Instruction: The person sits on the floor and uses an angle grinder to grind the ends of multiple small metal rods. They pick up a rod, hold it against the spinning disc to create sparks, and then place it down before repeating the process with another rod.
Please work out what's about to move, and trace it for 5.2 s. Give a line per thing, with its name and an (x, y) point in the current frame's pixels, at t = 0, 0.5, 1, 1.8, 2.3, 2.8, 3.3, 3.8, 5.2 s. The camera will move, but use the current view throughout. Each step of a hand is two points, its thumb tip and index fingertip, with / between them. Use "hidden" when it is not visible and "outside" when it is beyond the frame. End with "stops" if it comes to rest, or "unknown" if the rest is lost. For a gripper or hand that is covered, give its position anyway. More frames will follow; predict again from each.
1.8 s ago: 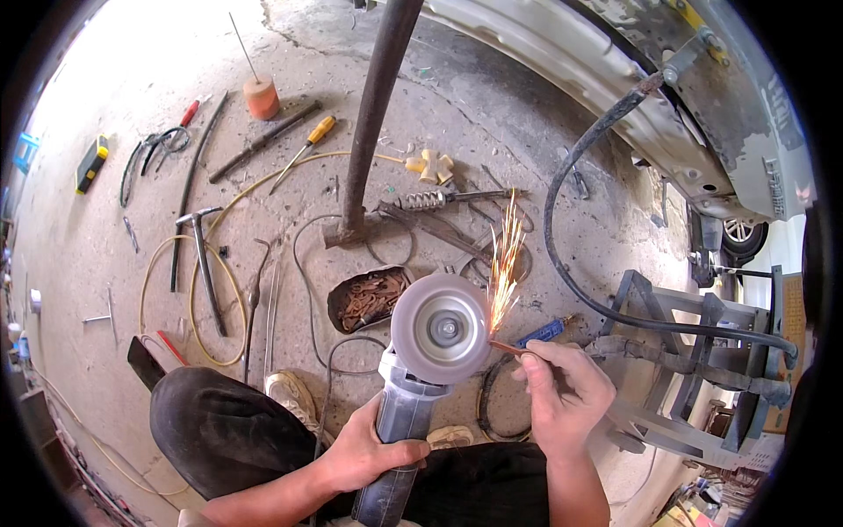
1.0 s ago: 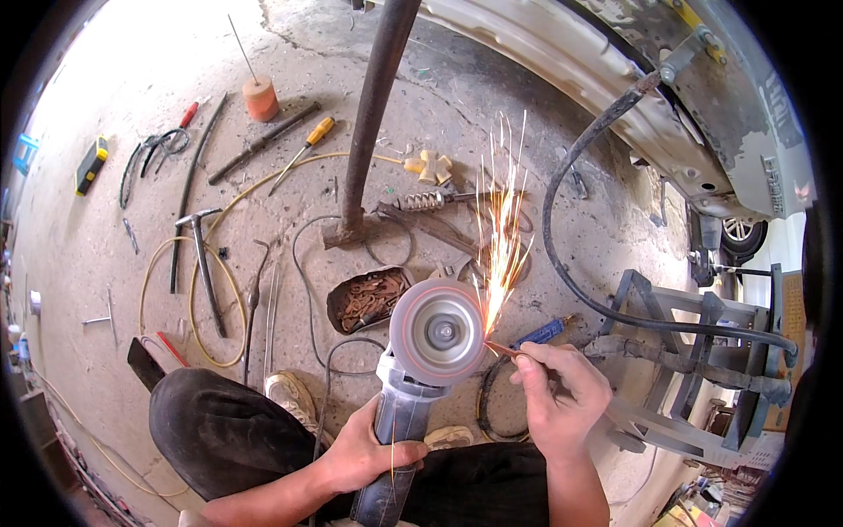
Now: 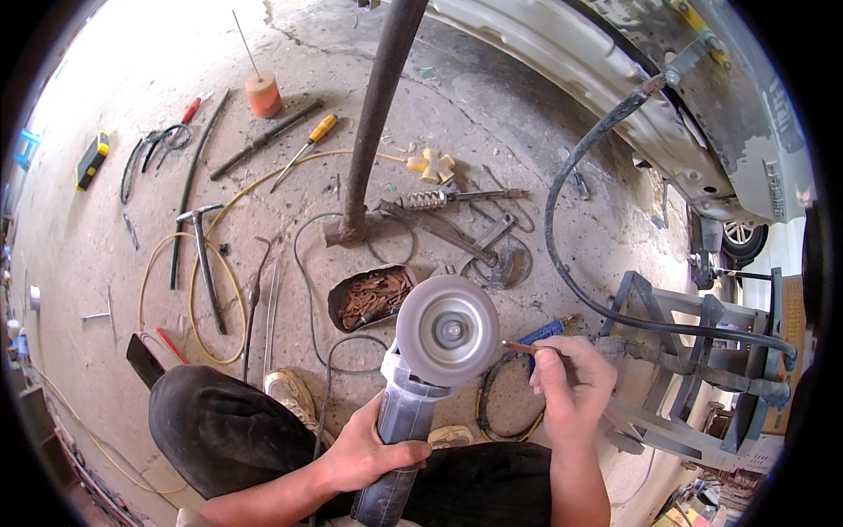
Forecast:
small copper-colored metal rod: (522, 348) (510, 346) (508, 347) (519, 345) (511, 351) (520, 344) (513, 347) (509, 352) (537, 338)
right hand: (539, 354)/(539, 349) (529, 351)/(527, 349) (530, 353)/(524, 353) (536, 350)/(529, 335) (530, 350)/(525, 337) (540, 356)/(542, 342) (537, 354)/(536, 341) (533, 357)/(531, 345) (559, 346)/(557, 330)

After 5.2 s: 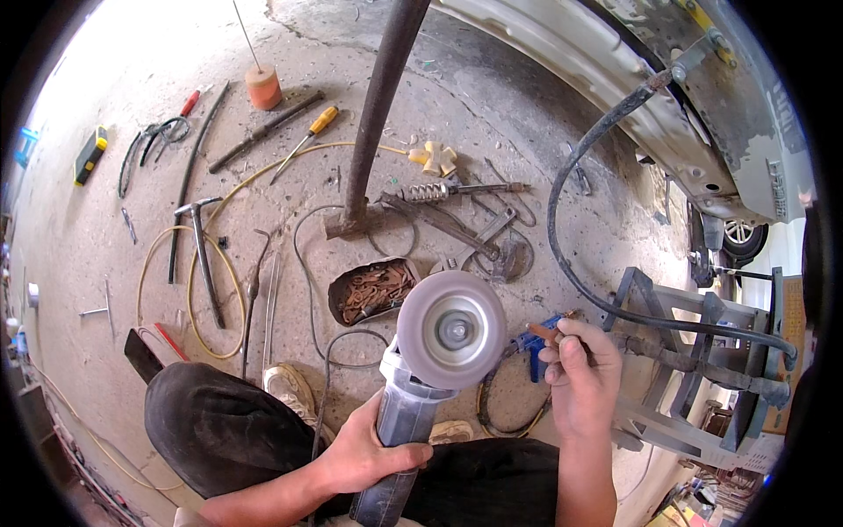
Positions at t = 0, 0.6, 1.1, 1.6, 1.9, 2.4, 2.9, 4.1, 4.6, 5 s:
gray angle grinder: (424, 377) (424, 377) (423, 376) (421, 377) (421, 378) (418, 377) (367, 368) (314, 357) (366, 348) (400, 360)
small copper-colored metal rod: (543, 332) (530, 344) (520, 342) (514, 343) (515, 345) (524, 339) (455, 325) (437, 322) (437, 322) hidden
small copper-colored metal rod: hidden hidden hidden hidden hidden hidden hidden hidden (506, 332) (535, 355)
left hand: (433, 451)/(422, 406) (435, 450)/(424, 405) (433, 451)/(423, 407) (432, 451)/(421, 409) (432, 451)/(421, 409) (430, 451)/(417, 406) (377, 442)/(374, 410) (332, 431)/(334, 408) (380, 427)/(376, 392) (408, 436)/(401, 401)
right hand: (564, 340)/(562, 324) (547, 347)/(550, 341) (537, 348)/(538, 345) (533, 349)/(533, 346) (534, 351)/(534, 348) (545, 342)/(542, 340) (459, 327)/(456, 328) (362, 294)/(361, 282) (526, 321)/(517, 322) (558, 353)/(539, 361)

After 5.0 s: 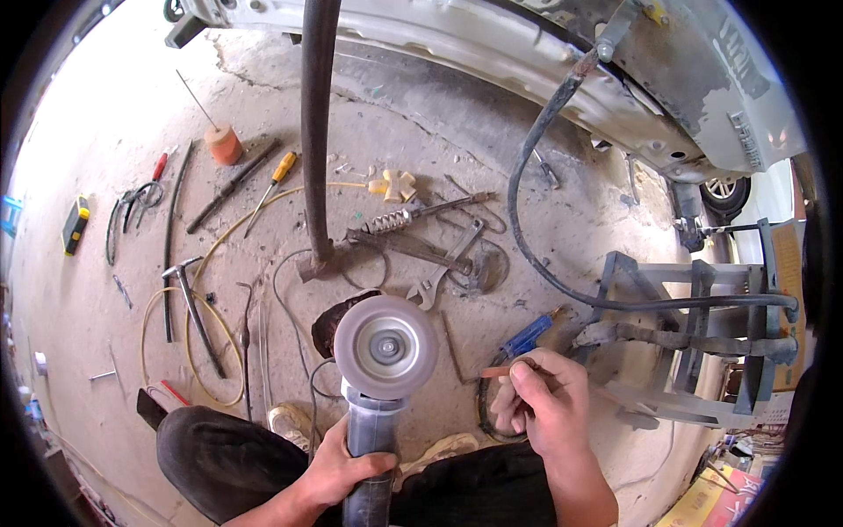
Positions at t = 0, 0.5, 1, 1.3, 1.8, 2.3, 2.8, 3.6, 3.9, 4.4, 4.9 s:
gray angle grinder: (377, 390) (389, 394) (385, 397) stops
small copper-colored metal rod: (497, 372) (467, 366) (461, 365) (458, 366) (457, 371) (482, 367) (491, 360) (466, 370) stops
left hand: (392, 458)/(386, 426) (409, 460)/(398, 424) (406, 462)/(395, 427) (405, 463)/(395, 428) (406, 464)/(395, 430) stops
right hand: (518, 367)/(503, 376) (489, 362)/(477, 386) (482, 362)/(474, 389) (480, 364)/(472, 391) (478, 367)/(471, 394) (500, 380)/(499, 353) (507, 382)/(504, 350) (489, 369)/(483, 385) (485, 371)/(480, 388) stops

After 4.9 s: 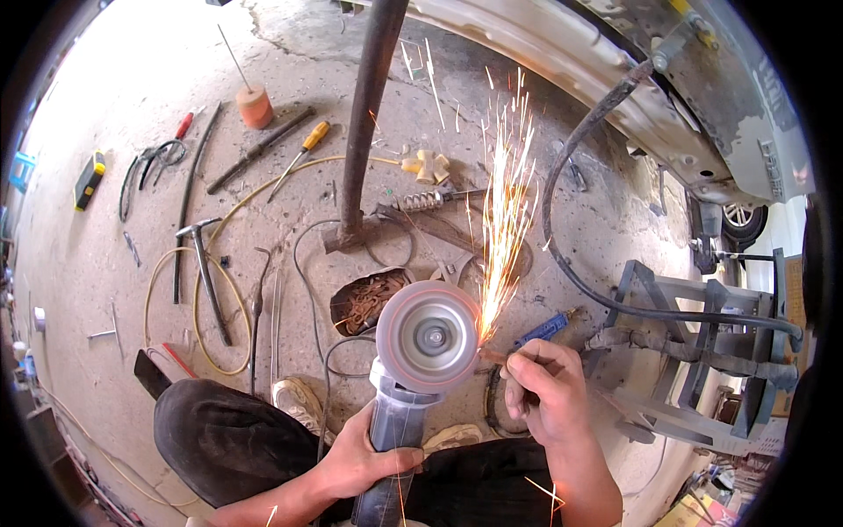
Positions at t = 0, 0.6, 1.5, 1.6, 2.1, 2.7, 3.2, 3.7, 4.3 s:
small copper-colored metal rod: (494, 356) (497, 357) (507, 360) (505, 360) (503, 360) (523, 349) (511, 353) (501, 352) (494, 352)
right hand: (516, 357)/(508, 375) (521, 358)/(512, 372) (523, 373)/(524, 371) (522, 374)/(524, 371) (519, 375)/(521, 372) (537, 372)/(541, 341) (530, 365)/(533, 347) (524, 365)/(523, 350) (518, 365)/(518, 349)

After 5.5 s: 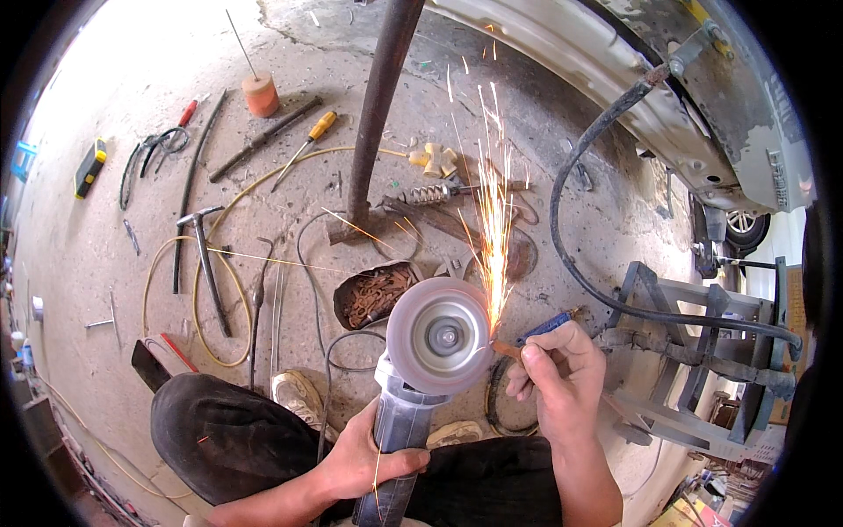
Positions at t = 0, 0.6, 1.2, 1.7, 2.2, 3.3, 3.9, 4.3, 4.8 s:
small copper-colored metal rod: (507, 349) (529, 346) (531, 352) (514, 352) (509, 354) (517, 357) (532, 342) (522, 353) (515, 348)
right hand: (531, 348)/(532, 348) (547, 343)/(545, 338) (553, 366)/(552, 351) (539, 357)/(534, 341) (534, 357)/(531, 344) (542, 351)/(538, 341) (551, 348)/(557, 335) (541, 361)/(546, 345) (544, 347)/(535, 358)

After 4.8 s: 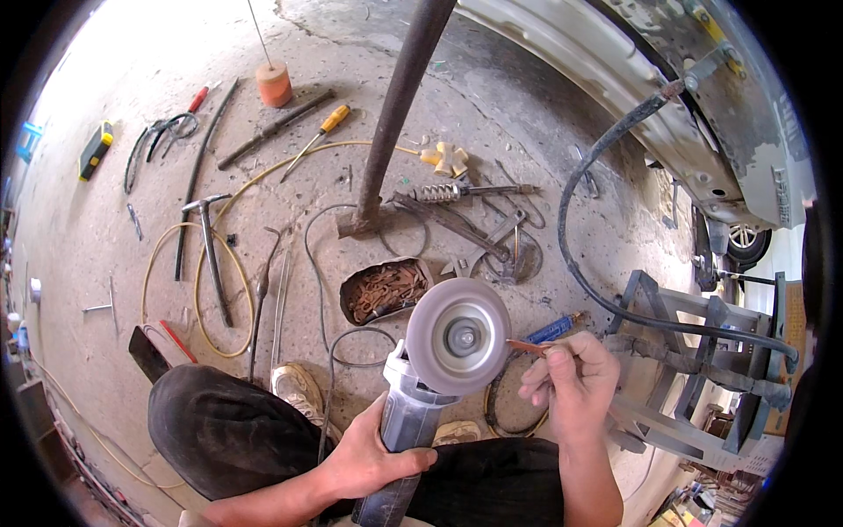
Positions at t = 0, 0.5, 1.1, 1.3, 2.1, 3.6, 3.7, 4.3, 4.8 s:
gray angle grinder: (428, 382) (426, 383) (382, 373) (353, 368) (322, 363) (414, 378) stops
small copper-colored metal rod: (527, 347) (528, 346) (460, 336) (446, 328) hidden hidden hidden hidden hidden
small copper-colored metal rod: hidden hidden hidden hidden hidden (529, 378) (519, 375) (503, 365) (499, 361)
left hand: (436, 455)/(422, 404) (433, 454)/(420, 404) (397, 447)/(385, 406) (374, 442)/(366, 403) (343, 436)/(343, 409) (426, 455)/(417, 413) stops
right hand: (554, 346)/(545, 357) (556, 348)/(548, 350) (467, 332)/(469, 334) (456, 321)/(459, 318) (382, 289)/(383, 285) (558, 373)/(543, 392) (547, 372)/(535, 392) (527, 364)/(517, 385) (522, 361)/(513, 382)

